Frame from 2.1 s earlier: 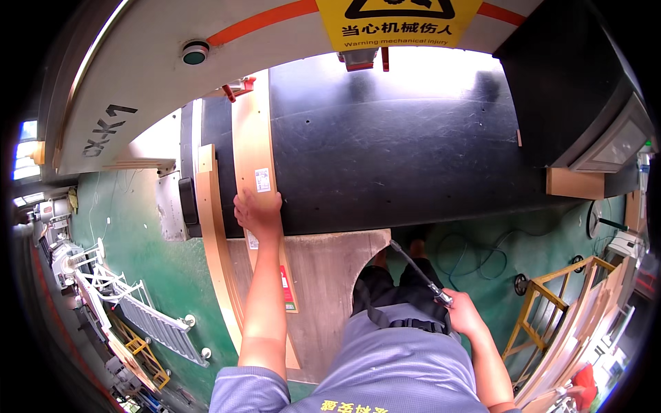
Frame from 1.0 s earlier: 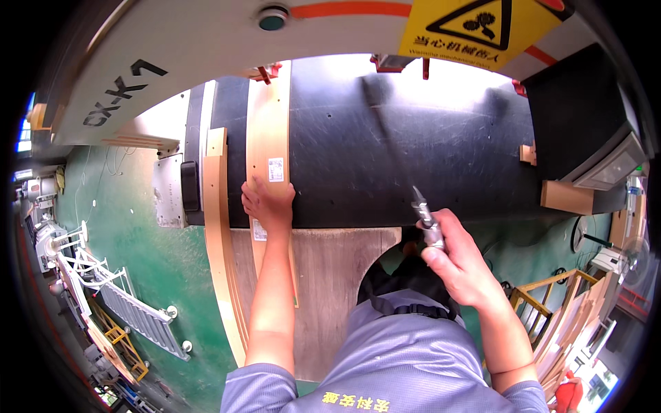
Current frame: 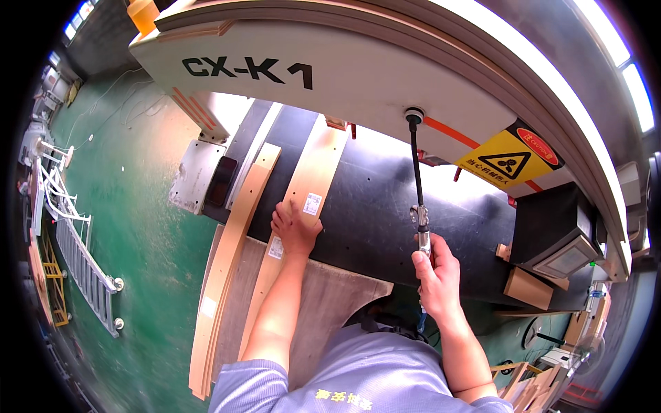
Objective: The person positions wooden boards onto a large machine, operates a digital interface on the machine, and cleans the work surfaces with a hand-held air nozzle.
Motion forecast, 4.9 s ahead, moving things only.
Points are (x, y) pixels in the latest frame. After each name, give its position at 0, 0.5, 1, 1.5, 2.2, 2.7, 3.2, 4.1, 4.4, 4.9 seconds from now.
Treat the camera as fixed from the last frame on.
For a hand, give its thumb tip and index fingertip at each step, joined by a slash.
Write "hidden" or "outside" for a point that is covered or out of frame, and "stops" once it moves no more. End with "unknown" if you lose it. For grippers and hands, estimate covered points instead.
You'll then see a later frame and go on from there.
air blow gun with long black nozzle: (421, 217) (425, 213) (429, 210) (408, 283) (384, 336) (400, 300) (422, 298) (410, 297) stops
left hand: (315, 222)/(292, 201) (318, 223)/(294, 200) (318, 221)/(295, 199) (318, 220)/(294, 198) (283, 325)/(256, 305) (300, 285)/(269, 265) (314, 228)/(285, 208) (309, 227)/(279, 207) stops
right hand: (413, 254)/(419, 241) (419, 248)/(419, 237) (422, 245)/(423, 234) (412, 303)/(413, 295) (400, 344)/(401, 343) (411, 315)/(410, 316) (427, 319)/(424, 306) (418, 319)/(417, 307) stops

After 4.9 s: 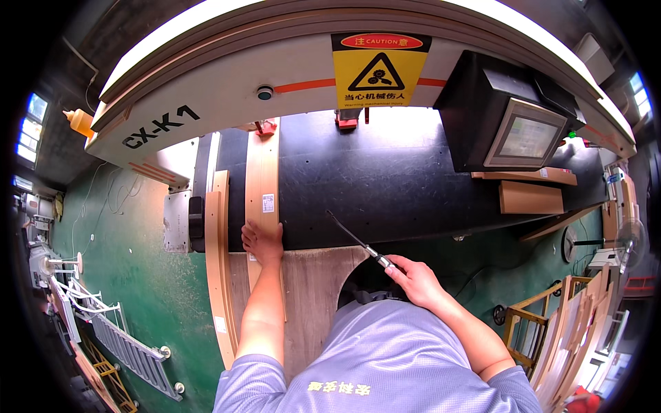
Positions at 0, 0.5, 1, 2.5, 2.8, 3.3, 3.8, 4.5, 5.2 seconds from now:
air blow gun with long black nozzle: (372, 252) (371, 255) (377, 259) (337, 187) (330, 182) (313, 164) (328, 205) (373, 289) (360, 254)
left hand: (280, 226)/(247, 220) (280, 227)/(248, 222) (279, 227)/(248, 219) (281, 227)/(251, 218) (281, 227)/(251, 218) (283, 228)/(251, 219) (282, 227)/(252, 218) (282, 246)/(255, 235) (289, 263)/(258, 256)
right hand: (388, 270)/(388, 259) (388, 273)/(387, 262) (394, 277)/(393, 267) (349, 222)/(353, 193) (344, 217)/(347, 189) (327, 196)/(332, 174) (346, 228)/(344, 212) (389, 285)/(386, 281) (377, 266)/(371, 257)

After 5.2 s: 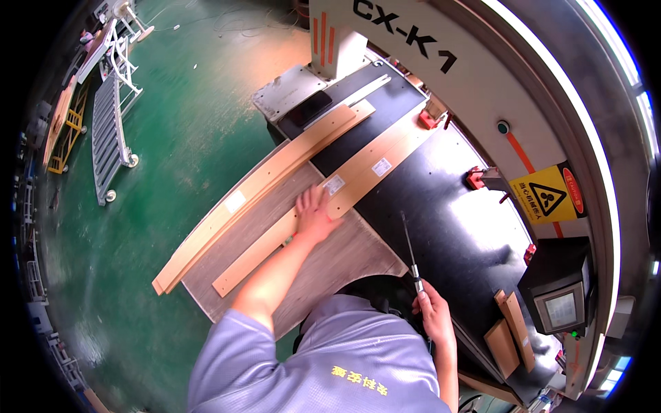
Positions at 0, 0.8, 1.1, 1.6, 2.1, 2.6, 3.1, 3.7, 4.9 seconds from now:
air blow gun with long black nozzle: (415, 273) (421, 270) (421, 270) (428, 269) (426, 270) (424, 270) (416, 283) (425, 290) (441, 304)
wooden strip with red sticker: (351, 194) (360, 187) (361, 188) (363, 188) (364, 188) (363, 187) (362, 192) (400, 238) (327, 255)
wooden strip with white label: (333, 186) (331, 184) (332, 184) (332, 184) (332, 183) (332, 183) (330, 186) (329, 238) (329, 238)
left hand: (339, 219)/(324, 188) (369, 191)/(357, 159) (369, 191)/(357, 159) (369, 192)/(356, 160) (368, 191)/(356, 159) (368, 192)/(356, 160) (366, 193)/(355, 161) (356, 261)/(360, 241) (257, 223)/(284, 213)
right hand: (420, 292)/(417, 281) (425, 290)/(424, 279) (426, 289)/(424, 280) (430, 290)/(429, 280) (429, 291)/(428, 281) (427, 291)/(427, 282) (419, 303)/(418, 293) (427, 309)/(423, 300) (443, 323)/(439, 312)

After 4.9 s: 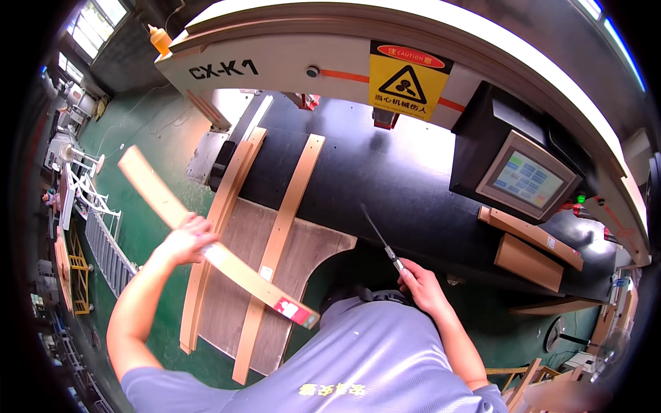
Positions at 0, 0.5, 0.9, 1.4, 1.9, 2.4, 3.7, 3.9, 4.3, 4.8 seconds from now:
air blow gun with long black nozzle: (390, 253) (358, 250) (394, 270) (463, 333) (471, 350) (470, 359) (378, 275) (365, 266) (366, 266) (378, 268)
wooden strip with red sticker: (205, 246) (252, 242) (278, 228) (416, 270) (551, 232) (552, 238) (533, 236) stops
wooden strip with white label: (276, 244) (276, 244) (274, 235) (424, 280) (554, 240) (554, 245) hidden hidden hidden hidden
wooden strip with white label: (212, 227) (212, 227) (212, 227) hidden hidden hidden (215, 236) (263, 234) (274, 223) (259, 235)
wooden strip with white label: hidden hidden hidden hidden hidden hidden (222, 239) (262, 224) (292, 232) (288, 244)
left hand: (203, 257)/(214, 241) (244, 282)/(230, 270) (275, 261)/(265, 250) (371, 290)/(383, 264) (537, 238)/(547, 234) (534, 232)/(552, 230) (221, 261)/(205, 242) (262, 270)/(245, 248) (275, 254)/(263, 236) (293, 279)/(286, 260)
right hand: (402, 271)/(397, 262) (372, 266)/(368, 257) (400, 287)/(400, 280) (458, 343)/(455, 336) (465, 363)/(460, 358) (464, 367)/(461, 362) (391, 282)/(381, 285) (375, 275)/(370, 277) (374, 278)/(371, 276) (385, 281)/(382, 278)

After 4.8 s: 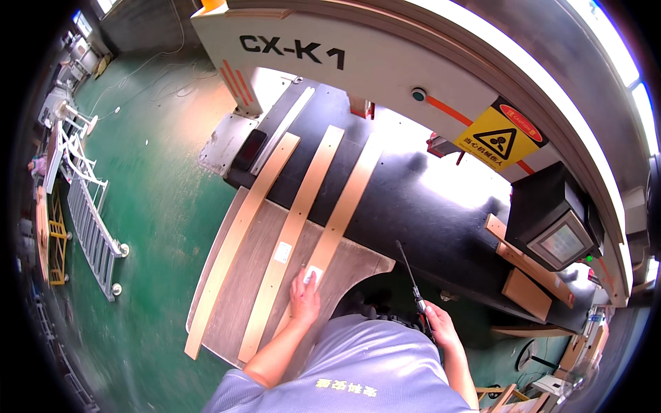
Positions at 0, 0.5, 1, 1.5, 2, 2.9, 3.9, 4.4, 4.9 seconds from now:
air blow gun with long black nozzle: (417, 294) (416, 292) (423, 292) (432, 293) (440, 292) (430, 296) (425, 294) (420, 287) (414, 290)
wooden strip with white label: (288, 235) (288, 235) (248, 274) (181, 391) (285, 308) (326, 282) (328, 284) (306, 312) (313, 306)
wooden strip with white label: (321, 258) (336, 276) (336, 276) (336, 276) (336, 276) (336, 276) (331, 288) (323, 286) (323, 286)
plain wooden strip: (230, 240) (230, 240) (230, 240) (230, 240) (230, 240) (230, 240) (230, 240) (230, 240) (228, 255)
left hand: (320, 294)/(316, 274) (293, 284)/(278, 266) (251, 328)/(228, 298) (161, 395)/(148, 379) (282, 317)/(283, 310) (317, 300)/(306, 288) (325, 310)/(312, 293) (300, 338)/(287, 320) (235, 278)/(217, 262)
right hand: (426, 308)/(418, 304) (427, 305)/(420, 300) (434, 303)/(426, 298) (445, 301)/(434, 297) (453, 301)/(442, 298) (440, 306)/(432, 301) (436, 304)/(428, 298) (432, 299)/(424, 294) (423, 302)/(417, 297)

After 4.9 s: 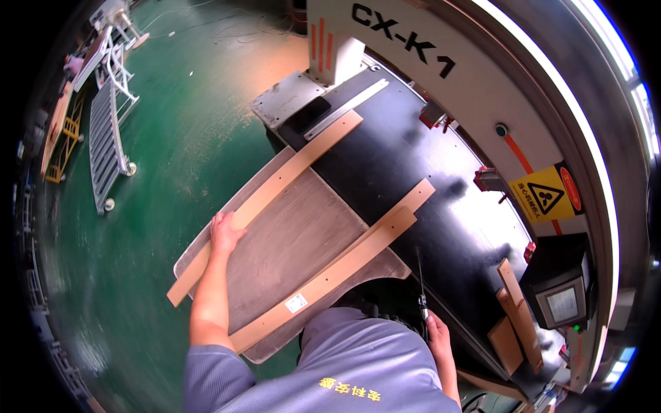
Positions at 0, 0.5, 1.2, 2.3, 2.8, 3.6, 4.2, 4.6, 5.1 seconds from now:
air blow gun with long black nozzle: (422, 303) (416, 304) (431, 319) (472, 365) (514, 349) (465, 369) (441, 380) (420, 392) (412, 394)
wooden strip with white label: (313, 291) (313, 291) (350, 273) (527, 350) stops
wooden strip with white label: (336, 265) (336, 265) (349, 262) hidden hidden hidden hidden hidden hidden
plain wooden strip: (251, 209) (310, 270) (346, 259) (429, 251) stops
wide wooden board: (578, 124) (578, 124) (578, 124) (590, 178) (598, 224) (458, 291) (475, 250) (479, 224) (455, 200)
left hand: (246, 234)/(233, 212) (282, 308)/(270, 286) (294, 283)/(305, 256) (561, 156)/(590, 133) (566, 181)/(612, 188) (396, 260)/(434, 250) (439, 241)/(464, 227) (464, 214)/(476, 208) (456, 212)/(469, 204)
right hand: (428, 317)/(422, 310) (422, 318)/(415, 311) (434, 333)/(424, 324) (449, 376)/(459, 361) (491, 361)/(507, 346) (457, 361)/(471, 351) (431, 371)/(441, 362) (417, 383)/(423, 376) (410, 384)/(415, 377)

